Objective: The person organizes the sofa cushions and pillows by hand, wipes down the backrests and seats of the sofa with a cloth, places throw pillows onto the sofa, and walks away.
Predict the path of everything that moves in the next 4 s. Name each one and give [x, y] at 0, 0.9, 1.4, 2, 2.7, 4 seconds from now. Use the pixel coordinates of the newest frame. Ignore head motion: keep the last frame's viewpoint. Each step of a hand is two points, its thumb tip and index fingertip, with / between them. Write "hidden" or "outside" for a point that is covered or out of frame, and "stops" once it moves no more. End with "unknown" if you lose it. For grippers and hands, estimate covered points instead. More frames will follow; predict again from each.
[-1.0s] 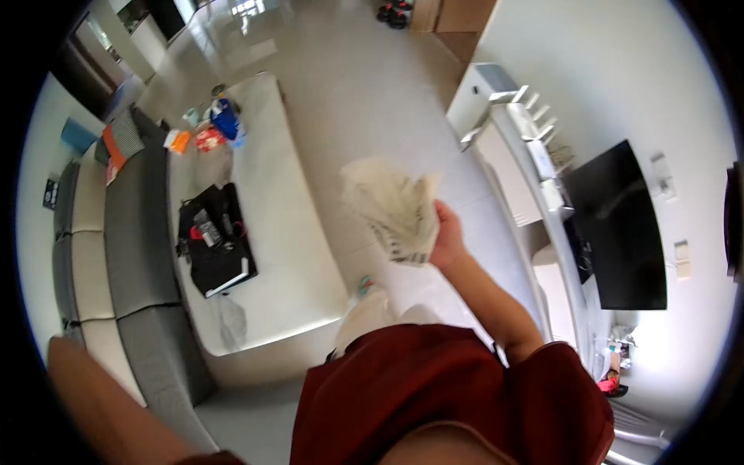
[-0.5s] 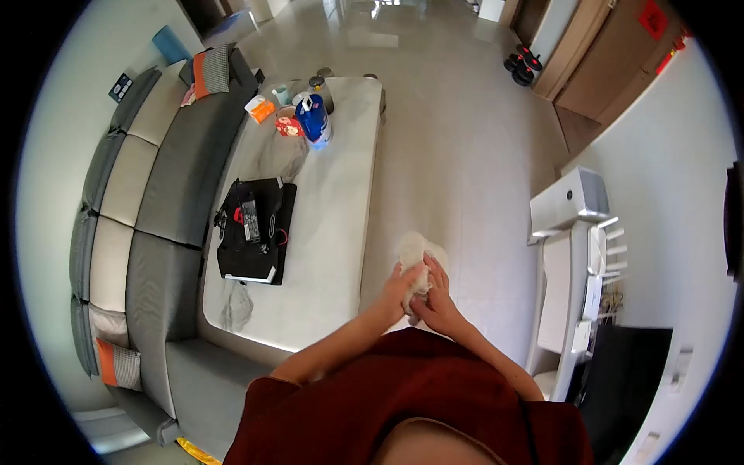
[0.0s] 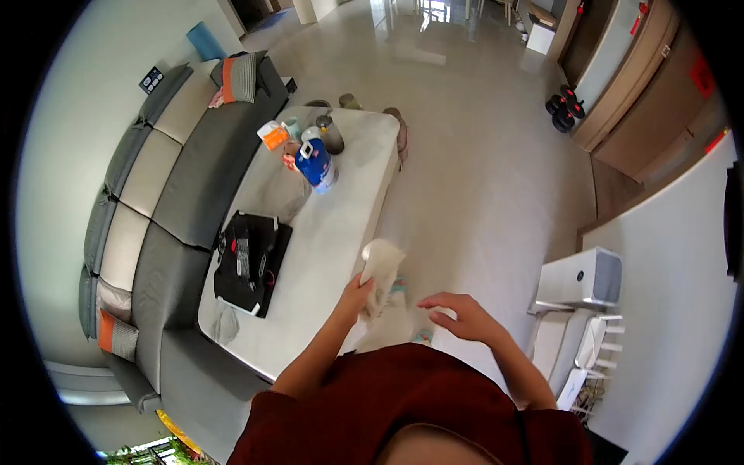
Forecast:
cream cloth with dark lettering: [379, 274] [377, 142] [372, 110] [369, 128] hidden hidden
left hand: [372, 277]/[375, 271] [375, 149]/[369, 150] [358, 106]/[349, 109] [386, 130]/[381, 132] [436, 70]/[434, 74] [442, 4]/[441, 6]
right hand: [434, 318]/[423, 302] outside [464, 24]/[454, 28] [481, 92]/[483, 96] [489, 61]/[488, 64] [454, 3]/[455, 6]

